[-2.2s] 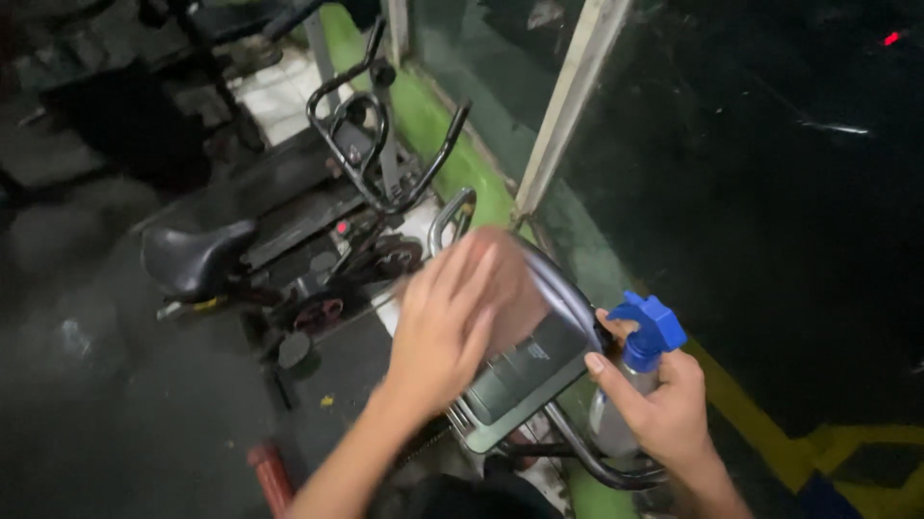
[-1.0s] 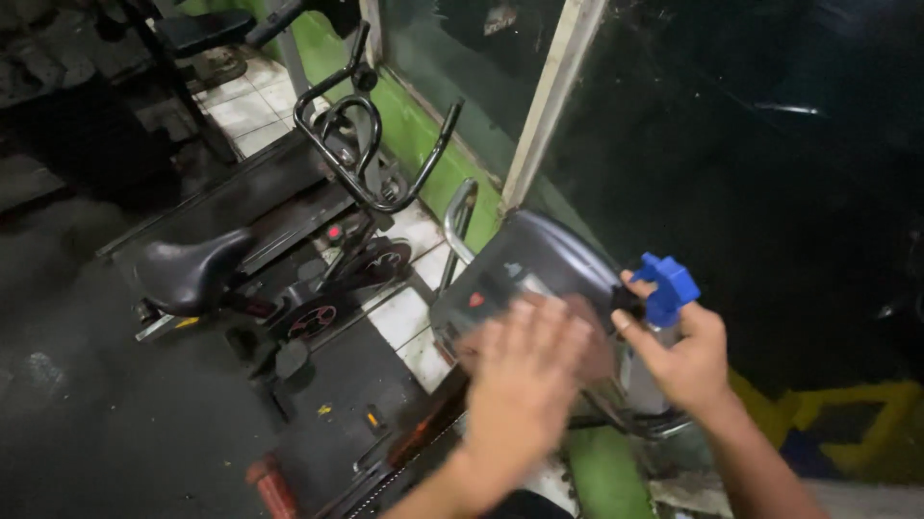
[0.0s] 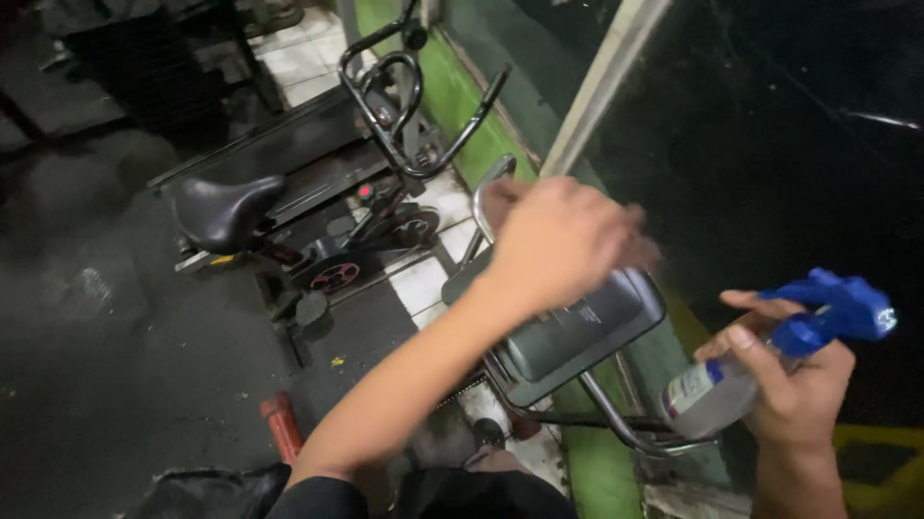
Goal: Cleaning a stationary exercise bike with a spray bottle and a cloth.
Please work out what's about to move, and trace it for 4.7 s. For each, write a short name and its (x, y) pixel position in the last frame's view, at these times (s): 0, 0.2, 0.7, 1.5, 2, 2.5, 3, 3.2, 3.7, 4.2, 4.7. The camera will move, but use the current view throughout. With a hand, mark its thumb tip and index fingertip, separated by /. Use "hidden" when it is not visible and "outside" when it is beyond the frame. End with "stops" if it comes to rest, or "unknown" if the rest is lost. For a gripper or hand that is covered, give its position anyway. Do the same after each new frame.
clear spray bottle with blue trigger: (758, 363) (783, 361) (757, 369) (693, 429) (659, 406) (646, 384) (675, 430) (668, 441) (585, 431) (569, 439) (594, 456)
brown cleaning cloth: (563, 223) (614, 320) (569, 213) (466, 325) (492, 245) (445, 313) (507, 223) (507, 205) (431, 384) (435, 344) (372, 356)
left hand: (634, 250)/(636, 231) (641, 369)/(655, 335) (577, 206)/(586, 189) (463, 356)/(486, 318) (523, 203)/(529, 173) (459, 336)/(466, 288) (608, 303)/(630, 236) (572, 237)/(575, 199) (434, 366)/(436, 361) (457, 350)/(434, 309) (329, 330)/(356, 317)
right hand: (734, 331)/(733, 304) (765, 323)/(767, 298) (743, 332)/(745, 307) (738, 402)/(738, 376) (673, 377)/(674, 350) (660, 359)/(657, 330) (695, 405)/(686, 380) (689, 416)/(692, 388) (588, 394)/(589, 371) (577, 408)/(586, 386) (638, 436)/(620, 375)

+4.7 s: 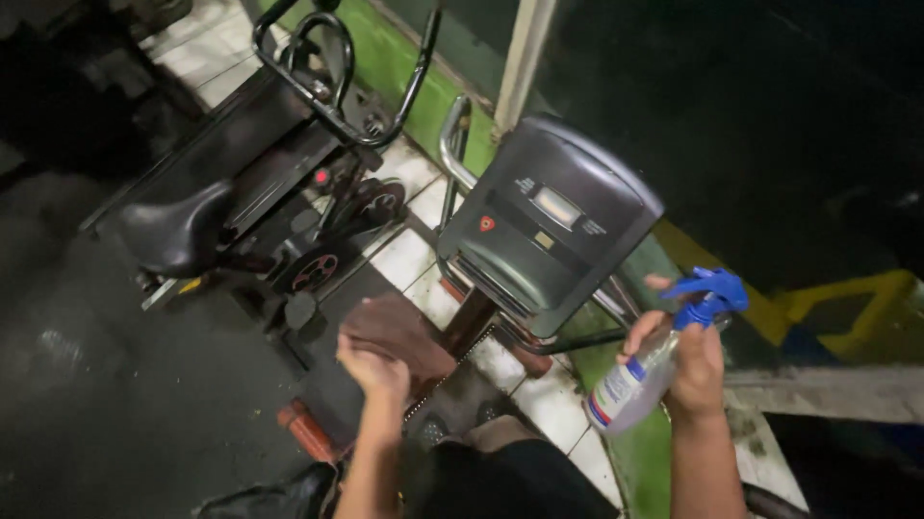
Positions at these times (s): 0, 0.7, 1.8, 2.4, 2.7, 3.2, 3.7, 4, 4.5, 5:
clear spray bottle with blue trigger: (657, 358) (713, 295) (516, 123) (569, 103) (595, 114) (612, 142) (642, 140) (652, 147) (662, 145) (564, 110)
brown cleaning cloth: (400, 339) (375, 316) (491, 154) (501, 172) (492, 192) (457, 116) (478, 158) (492, 157) (494, 77) (487, 225)
left hand: (350, 326)/(372, 306) (303, 292)/(331, 256) (446, 149)/(478, 135) (485, 202)/(489, 190) (485, 222)/(488, 207) (432, 91)/(459, 93) (514, 161)/(471, 135) (506, 174)/(503, 157) (484, 75)/(483, 89) (474, 205)/(483, 200)
right hand: (696, 325)/(657, 279) (794, 251)/(755, 210) (504, 120)/(516, 145) (547, 89)/(542, 124) (575, 91)/(567, 129) (598, 113)/(586, 150) (642, 107)/(616, 146) (658, 111)/(631, 151) (665, 111)/(640, 143) (541, 93)/(535, 85)

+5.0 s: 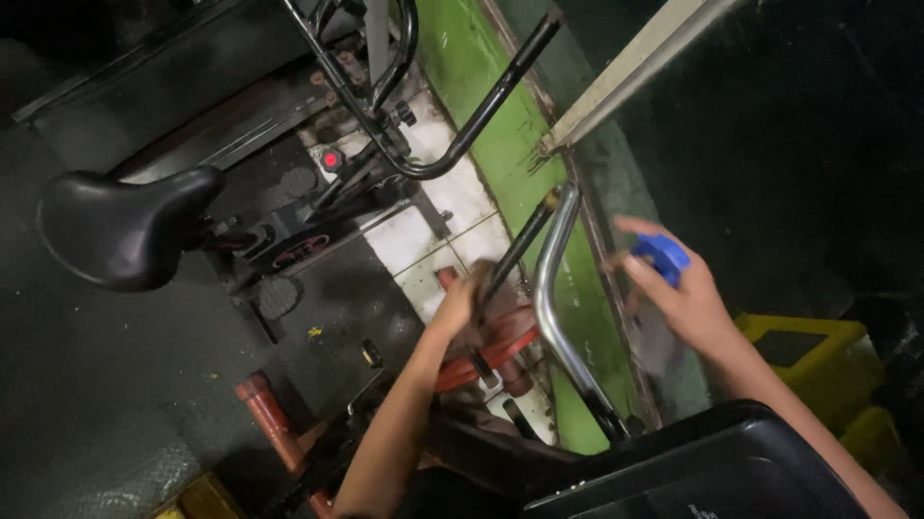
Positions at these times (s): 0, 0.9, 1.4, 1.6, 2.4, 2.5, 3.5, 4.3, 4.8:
clear spray bottle with blue trigger: (657, 303) (602, 262) (590, 262) (639, 285) (710, 319) (711, 319) (672, 327) (525, 194) (525, 196)
brown cleaning cloth: (488, 303) (485, 317) (465, 316) (513, 225) (541, 353) (521, 294) (461, 288) (443, 328) (464, 225)
left hand: (478, 275)/(490, 264) (475, 273)/(491, 285) (459, 261)/(484, 271) (517, 186)/(541, 199) (539, 343)/(539, 336) (521, 290)/(520, 284) (456, 278)/(455, 265) (444, 310)/(449, 308) (481, 224)/(480, 223)
right hand: (632, 265)/(621, 229) (559, 220)/(558, 215) (553, 220)/(548, 205) (597, 248)/(586, 198) (679, 298)/(669, 253) (677, 305)/(673, 261) (657, 286)/(650, 254) (487, 178)/(491, 160) (484, 179)/(487, 150)

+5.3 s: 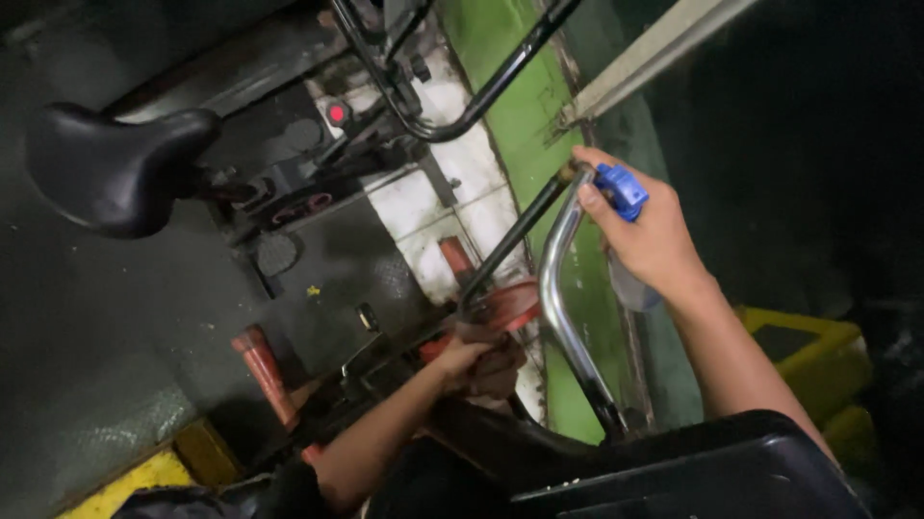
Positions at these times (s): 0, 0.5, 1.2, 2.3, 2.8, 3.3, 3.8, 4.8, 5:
clear spray bottle with blue trigger: (627, 231) (622, 238) (615, 239) (627, 240) (630, 250) (644, 252) (751, 294) outside outside
brown cleaning cloth: (488, 360) (488, 309) (466, 280) (485, 284) (504, 241) (551, 165) (599, 320) (509, 254) (497, 373)
left hand: (492, 336)/(492, 339) (486, 291)/(483, 277) (468, 279)/(463, 263) (510, 284)/(497, 266) (530, 246)/(520, 220) (537, 164)/(566, 155) (615, 312)/(606, 305) (517, 262)/(516, 208) (500, 394)/(506, 352)
right hand: (578, 198)/(576, 162) (577, 199)/(574, 160) (571, 198)/(566, 158) (583, 203)/(577, 163) (578, 206)/(572, 167) (601, 209)/(608, 158) (722, 242)/(721, 198) outside/(895, 503) outside

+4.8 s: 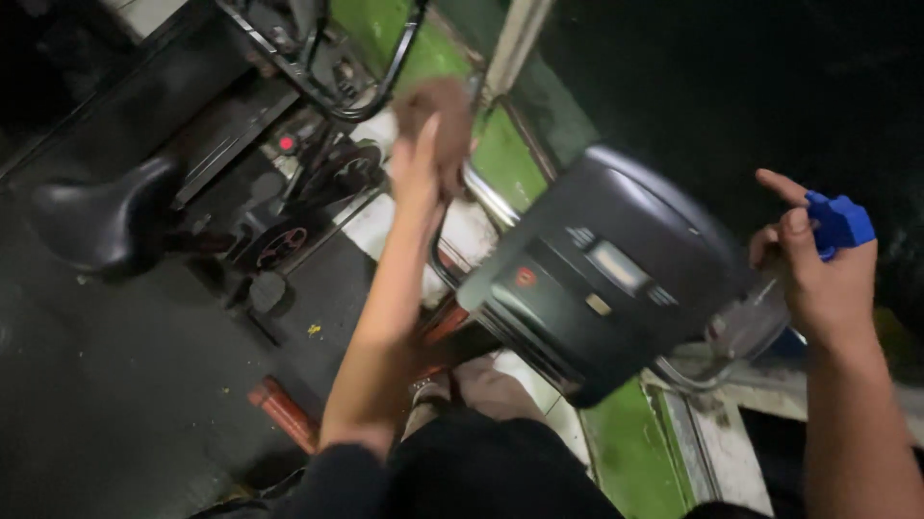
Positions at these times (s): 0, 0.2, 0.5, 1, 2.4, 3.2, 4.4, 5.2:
clear spray bottle with blue trigger: (794, 274) (820, 307) (906, 420) (623, 511) outside outside (577, 518) (629, 501)
brown cleaning cloth: (437, 130) (463, 233) (443, 377) outside (593, 518) outside (670, 388) (840, 395)
left hand: (439, 123)/(434, 100) (469, 244)/(467, 218) (433, 360)/(431, 346) outside/(619, 487) outside outside outside/(591, 451) outside/(646, 438)
right hand: (780, 210)/(765, 185) (847, 237)/(816, 207) outside/(897, 329) outside/(628, 508) (682, 511)/(681, 489) outside (654, 402)/(691, 379) outside/(908, 384)

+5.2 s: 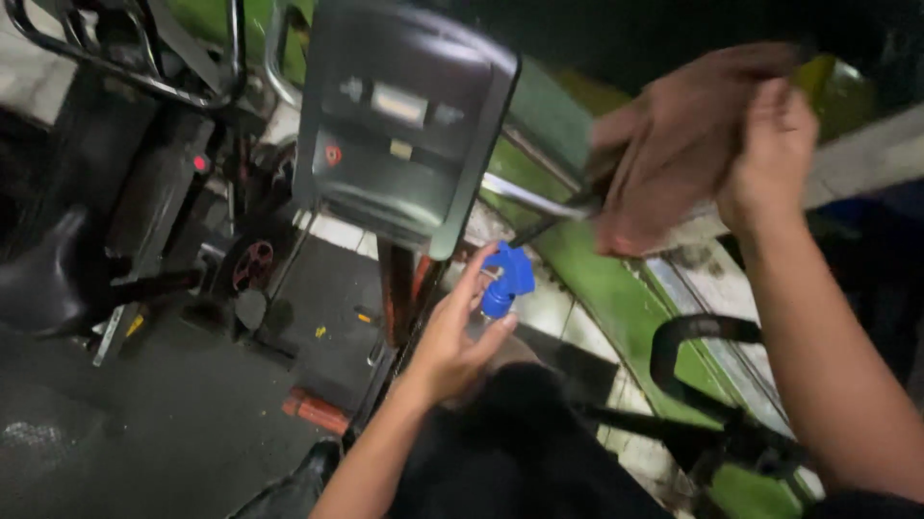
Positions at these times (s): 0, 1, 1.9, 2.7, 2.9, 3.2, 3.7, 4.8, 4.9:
clear spray bottle with blue trigger: (494, 300) (517, 268) (536, 288) (551, 254) (546, 260) (541, 264) (534, 254) (528, 249) (524, 255)
brown cleaning cloth: (679, 144) (613, 163) (605, 174) (643, 158) (632, 157) (511, 161) (624, 181) (603, 173) (583, 193)
left hand: (516, 320)/(493, 242) (543, 261)/(525, 213) (559, 272)/(528, 219) (592, 245)/(552, 190) (585, 248)/(551, 200) (578, 249)/(543, 206) (572, 252)/(539, 206) (565, 237)/(535, 218) (558, 241)/(528, 223)
right hand: (748, 93)/(728, 102) (626, 221)/(590, 213) (614, 190)/(607, 134) (639, 161)/(616, 137) (640, 174)/(625, 145) (493, 160)/(489, 134) (628, 183)/(608, 161) (608, 197)/(571, 154) (596, 210)/(559, 164)

